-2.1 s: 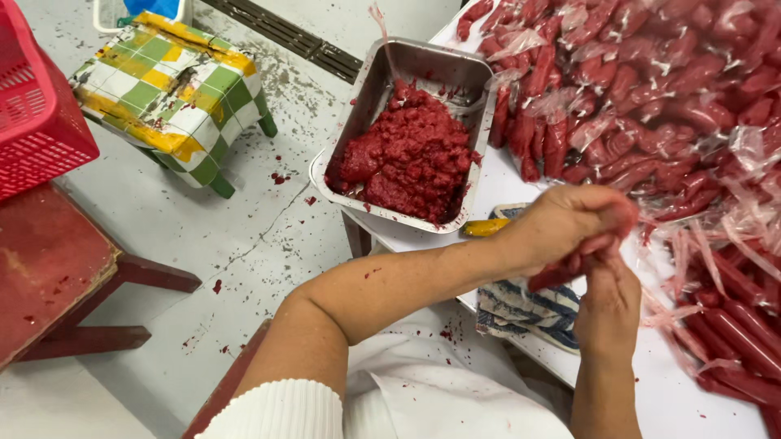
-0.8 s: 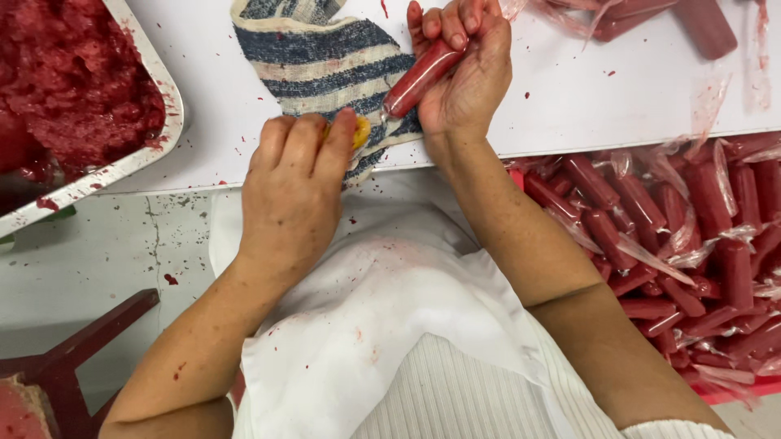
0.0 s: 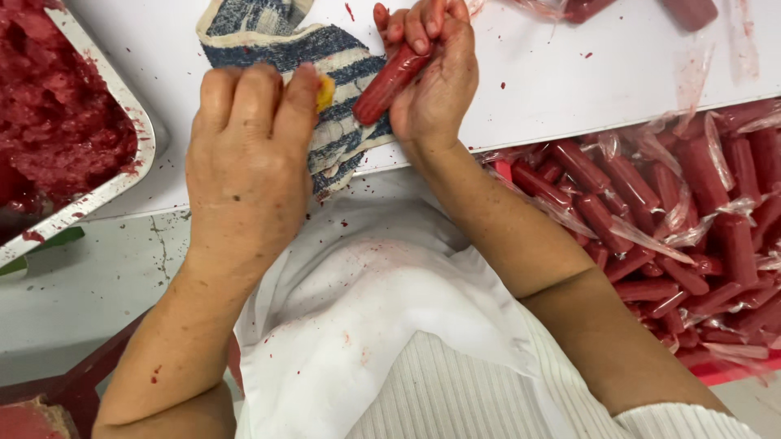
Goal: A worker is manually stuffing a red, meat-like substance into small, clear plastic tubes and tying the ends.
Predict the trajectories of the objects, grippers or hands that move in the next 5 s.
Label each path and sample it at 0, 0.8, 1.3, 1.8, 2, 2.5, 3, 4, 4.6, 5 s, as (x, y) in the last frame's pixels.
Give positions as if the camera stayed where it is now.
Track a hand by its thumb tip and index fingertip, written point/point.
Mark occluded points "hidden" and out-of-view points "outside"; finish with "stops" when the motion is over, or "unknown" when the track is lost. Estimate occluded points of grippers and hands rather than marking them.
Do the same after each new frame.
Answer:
red sausage in clear plastic tube: (390, 83) (355, 92) (345, 101) (347, 94) (333, 89) (329, 118) (344, 104) (320, 255) (260, 120) (283, 139)
small yellow hand tool: (321, 93) (192, 20) outside stops
left hand: (309, 111)/(311, 75) (375, 13)/outside (366, 1)/(386, 46) unknown
right hand: (438, 23)/(436, 45) (372, 44)/(348, 52) (363, 93)/(362, 112) (360, 79)/(342, 98) (366, 93)/(353, 103) (350, 101)/(336, 121) (305, 162)/(314, 166) (352, 221)/(362, 233) (297, 165)/(297, 179) (297, 158)/(296, 174)

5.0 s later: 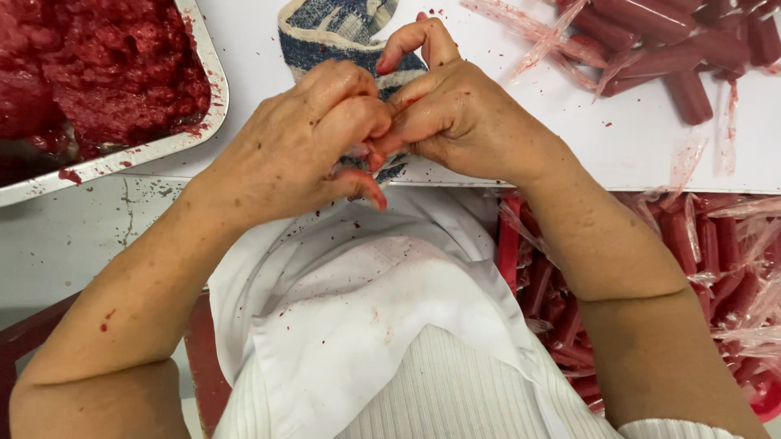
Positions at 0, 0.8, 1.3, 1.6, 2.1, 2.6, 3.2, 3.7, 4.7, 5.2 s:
red sausage in clear plastic tube: (366, 132) (391, 92) (381, 140) hidden hidden hidden hidden hidden hidden hidden
red sausage in clear plastic tube: hidden hidden hidden hidden hidden outside (423, 83) (376, 143) (329, 155) (345, 168)
blue and white striped cloth: (342, 49) (342, 49) (342, 49) (342, 49) (380, 67) (346, 67) stops
left hand: (396, 205)/(374, 138) (393, 100)/(401, 67) (357, 121)/(352, 121) (384, 83)/(395, 11) (400, 81)/(404, 63) (323, 39)/outside (441, 127)/(440, 89) (412, 159)/(412, 141) (364, 172)/(345, 186) (387, 196)/(374, 162)
right hand: (380, 151)/(371, 166) (396, 106)/(432, 60) (398, 152)/(386, 164) outside outside unknown

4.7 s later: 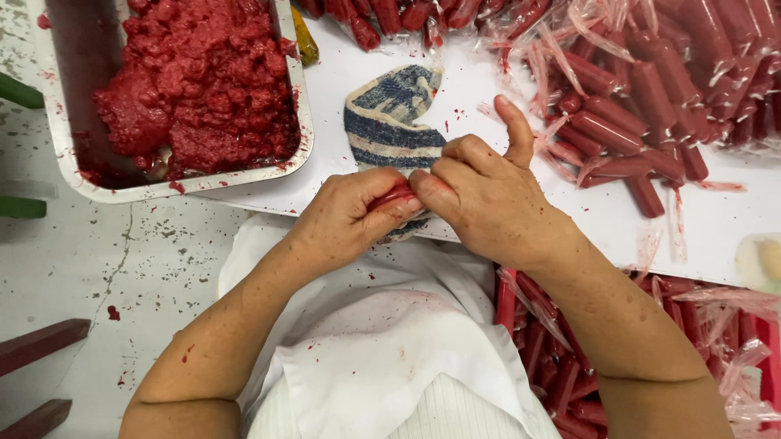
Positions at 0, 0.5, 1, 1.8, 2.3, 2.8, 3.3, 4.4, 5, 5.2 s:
red sausage in clear plastic tube: (390, 195) (396, 208) (367, 226) (334, 194) (418, 192) (445, 212) (435, 170) (376, 248) (206, 299) (140, 309)
left hand: (416, 210)/(397, 220) (423, 235)/(416, 207) (373, 233)/(375, 258) (357, 236)/(345, 184) (419, 125)/(432, 143) (448, 142)/(473, 140) (452, 194)/(428, 149) (366, 273)/(370, 242) (206, 305)/(231, 301) (111, 318)/(183, 329)
right hand: (446, 177)/(428, 181) (415, 205)/(420, 208) (396, 183)/(423, 186) (383, 186)/(372, 210) (423, 187)/(425, 204) (450, 203)/(454, 219) (459, 161)/(437, 143) (422, 228)/(421, 236) (381, 180)/(371, 88) (256, 57)/(216, 40)

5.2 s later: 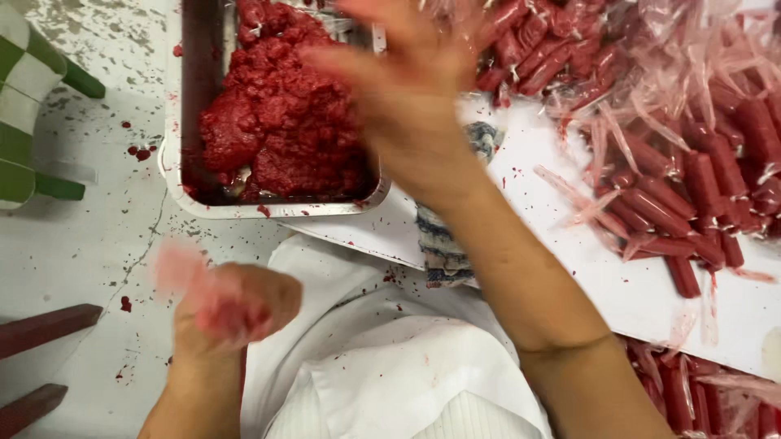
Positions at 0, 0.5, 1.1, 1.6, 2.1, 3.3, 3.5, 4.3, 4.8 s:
red sausage in clear plastic tube: (229, 315) (435, 258) (504, 223) (518, 230) (510, 239) (443, 259) (474, 204) (491, 238) (500, 201)
left hand: (214, 322)/(256, 338) (430, 265)/(429, 231) (526, 190)/(532, 202) (532, 219)/(551, 233) (529, 236)/(515, 249) (464, 267)/(465, 268) (485, 247)/(472, 268) (503, 278)/(488, 236) (498, 209)/(494, 177)
right hand: (414, 118)/(364, 92) (493, 212)/(466, 235) (503, 218)/(489, 232) (513, 233)/(496, 228) (510, 239)/(477, 244) (498, 261)/(498, 256) (510, 232)/(503, 236) (497, 243)/(487, 249) (508, 203)/(538, 192)

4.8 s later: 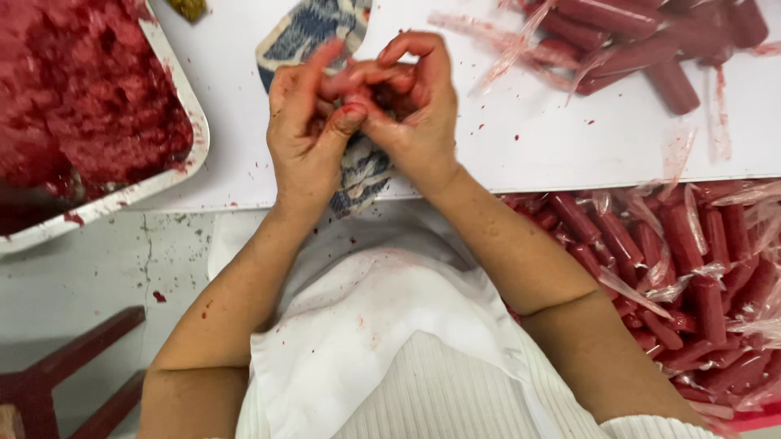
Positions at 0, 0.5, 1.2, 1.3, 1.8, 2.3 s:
red sausage in clear plastic tube: (348, 104) (344, 133) hidden hidden hidden hidden
red sausage in clear plastic tube: hidden hidden outside outside outside (380, 129)
blue and white striped cloth: (336, 91) (336, 91) (346, 111) (347, 114) (352, 122) (352, 122)
left hand: (356, 113)/(332, 72) (340, 95)/(344, 116) (363, 99)/(365, 81) (358, 101)/(364, 81) (362, 104)/(363, 72) (369, 69)/(399, 37)
right hand: (352, 104)/(389, 70) (364, 139)/(344, 142) outside outside outside (387, 102)/(357, 72)

